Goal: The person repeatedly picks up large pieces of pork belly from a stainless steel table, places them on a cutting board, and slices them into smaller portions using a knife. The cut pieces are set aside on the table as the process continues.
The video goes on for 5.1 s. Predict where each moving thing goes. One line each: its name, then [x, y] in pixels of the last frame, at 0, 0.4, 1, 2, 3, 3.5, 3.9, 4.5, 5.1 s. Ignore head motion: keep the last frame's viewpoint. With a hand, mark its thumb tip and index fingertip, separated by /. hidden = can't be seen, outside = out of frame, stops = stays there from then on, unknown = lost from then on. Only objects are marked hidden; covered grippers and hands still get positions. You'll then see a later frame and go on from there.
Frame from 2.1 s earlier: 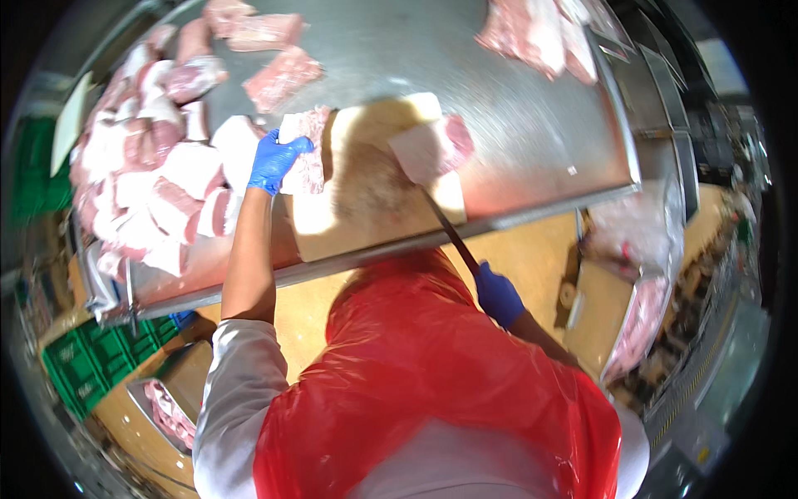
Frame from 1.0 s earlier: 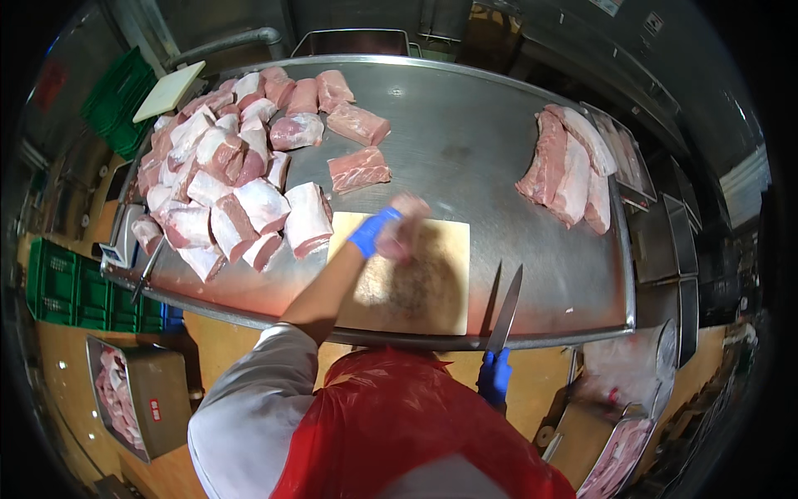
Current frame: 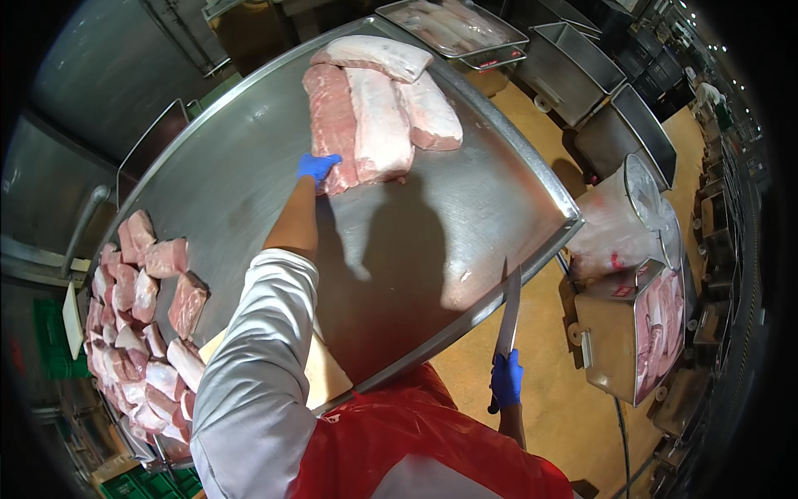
large butcher knife: [509, 318] [509, 301] [452, 307] [294, 321] [387, 343] [307, 356] [255, 360] [287, 373] [333, 404]
long pink pork slab: [330, 125] [338, 134] [227, 408] [252, 387] [268, 365] [254, 386] [249, 390] [275, 358] [288, 344]
left hand: [339, 159]/[321, 166] [333, 180]/[323, 182] [218, 358]/[218, 345] [238, 348]/[256, 336] [271, 396]/[230, 363] [248, 412]/[220, 400] [259, 406]/[219, 384] [277, 392]/[240, 363] [210, 377]/[206, 364]
right hand: [498, 356]/[501, 358] [499, 343]/[502, 346] [449, 348]/[452, 350] [322, 348]/[318, 343] [391, 381]/[388, 369] [336, 389]/[340, 384] [291, 391]/[292, 385] [321, 406]/[319, 396] [371, 431]/[374, 424]

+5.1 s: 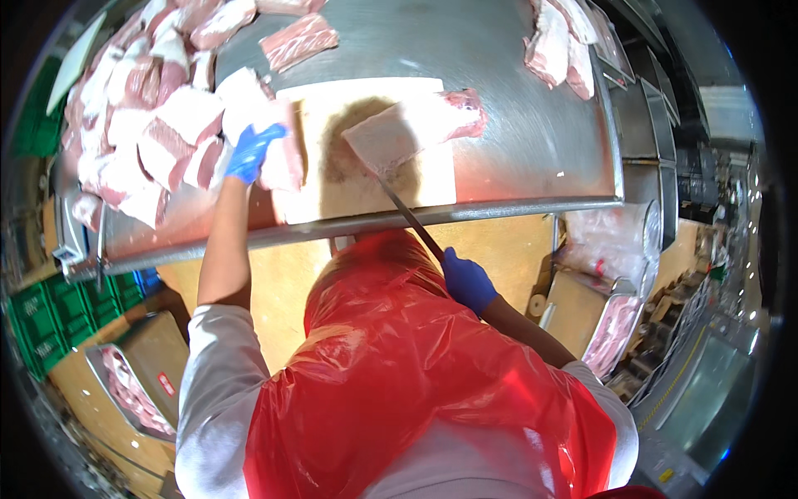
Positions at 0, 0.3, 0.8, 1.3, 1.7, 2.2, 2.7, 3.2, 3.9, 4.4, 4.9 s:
large butcher knife: [411, 218] [439, 182] [462, 154] [402, 186] [383, 162] [357, 128] [434, 215] [449, 171] [475, 174] [497, 187] [576, 189]
long pink pork slab: [414, 128] [414, 128] [422, 123] [376, 155] [370, 156] [387, 142] [405, 140] [405, 140] [351, 137] [235, 8] hidden
fat-capped pork chunk: [281, 147] [172, 60] [257, 21] stops
thick pork chunk: hidden hidden hidden hidden hidden hidden [267, 148] [190, 32] hidden hidden hidden
long fat-covered pork slab: [549, 46] [549, 46] [549, 46] [549, 46] [549, 46] [549, 46] [549, 46] [549, 46] [549, 46] [549, 46] [566, 48]
left hand: [274, 128]/[266, 116] [149, 41]/[160, 45] [404, 142]/[396, 99] [327, 194]/[295, 133] [365, 197]/[338, 137] [355, 179]/[342, 137] [239, 136]/[256, 118] [260, 73]/[252, 65] [341, 134]/[349, 118] [301, 36]/[265, 35] [542, 78]/[527, 42]
right hand: [445, 263]/[449, 257] [454, 235]/[461, 234] [469, 209]/[474, 209] [429, 238]/[433, 230] [412, 220]/[416, 214] [388, 182]/[386, 169] [452, 261]/[460, 259] [446, 222]/[454, 215] [469, 226]/[473, 227] [485, 230]/[488, 231] [559, 214]/[559, 217]

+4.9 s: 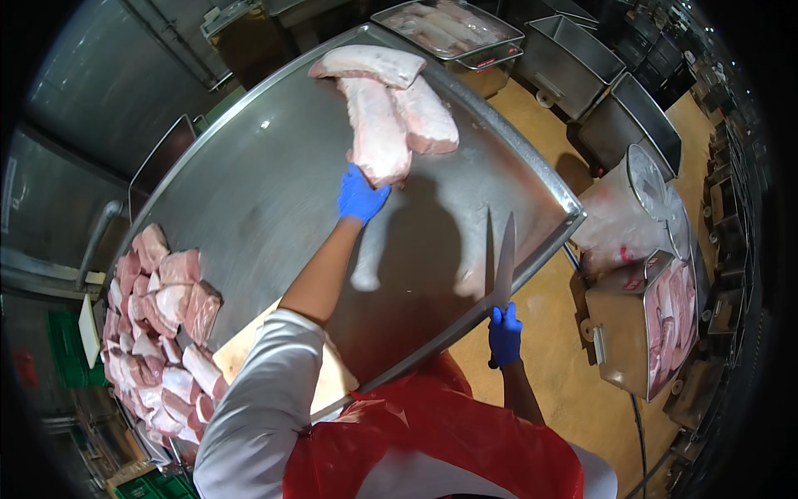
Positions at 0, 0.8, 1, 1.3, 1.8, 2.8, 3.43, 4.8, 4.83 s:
large butcher knife: [505, 264] [534, 260] [527, 257] [516, 246] [529, 244] [273, 370] [281, 376] [302, 357] [298, 358]
long fat-covered pork slab: [370, 64] [377, 66] [378, 68] [343, 71] [330, 210] [267, 395] [273, 382] [288, 362] [288, 362]
fat-capped pork chunk: hidden hidden hidden hidden hidden hidden hidden [138, 359] [169, 353]
left hand: [384, 186]/[345, 162] [379, 59]/[376, 61] [374, 61]/[378, 62] [357, 81]/[363, 81] [310, 250]/[325, 240] [271, 410]/[239, 386] [294, 400]/[250, 373] [146, 371]/[148, 363] [159, 372]/[155, 365]
right hand: [496, 310]/[499, 311] [509, 292]/[507, 295] [507, 289]/[506, 291] [505, 286]/[504, 290] [512, 279]/[511, 279] [315, 400]/[312, 392] [321, 411]/[317, 401] [343, 397]/[339, 384] [340, 397]/[335, 383]

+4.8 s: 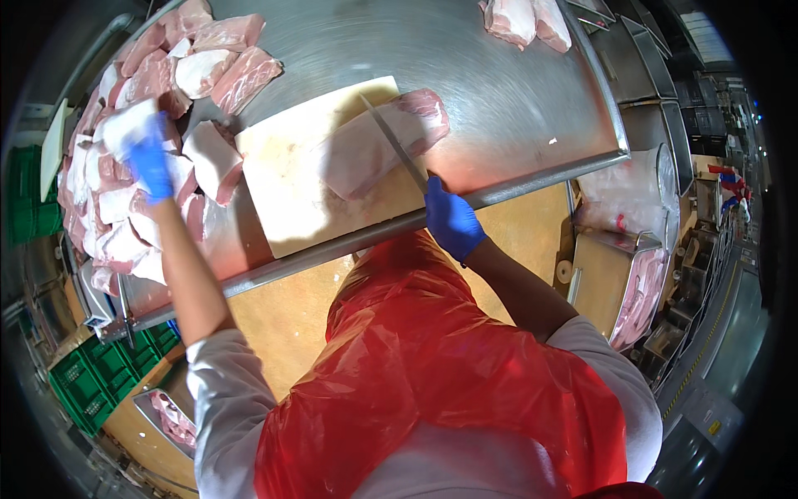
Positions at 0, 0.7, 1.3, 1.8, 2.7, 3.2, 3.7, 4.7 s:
large butcher knife: [395, 143] [391, 134] [456, 194] [457, 151] [497, 166] [562, 158] [572, 161] [534, 78]
long fat-covered pork slab: [384, 141] [400, 131] [415, 130] [407, 135] [112, 90] hidden hidden hidden
thick pork chunk: hidden hidden [247, 154] [90, 124] hidden hidden hidden hidden
long fat-covered pork slab: [509, 20] [509, 20] [509, 20] [509, 20] [509, 20] [509, 20] outside [505, 53]
left hand: [161, 133]/[159, 124] [380, 164]/[350, 116] [273, 157]/[234, 136] [367, 104]/[355, 87] [118, 107]/[133, 90] [411, 51]/[386, 33] [532, 38]/outside [471, 76]/[458, 78]
right hand: [429, 205]/[431, 186] [416, 180]/[417, 170] [470, 244]/[476, 236] [468, 201]/[471, 205] [497, 217]/[499, 221] [546, 188]/[543, 189] [561, 187]/[559, 189] [523, 100]/[513, 97]

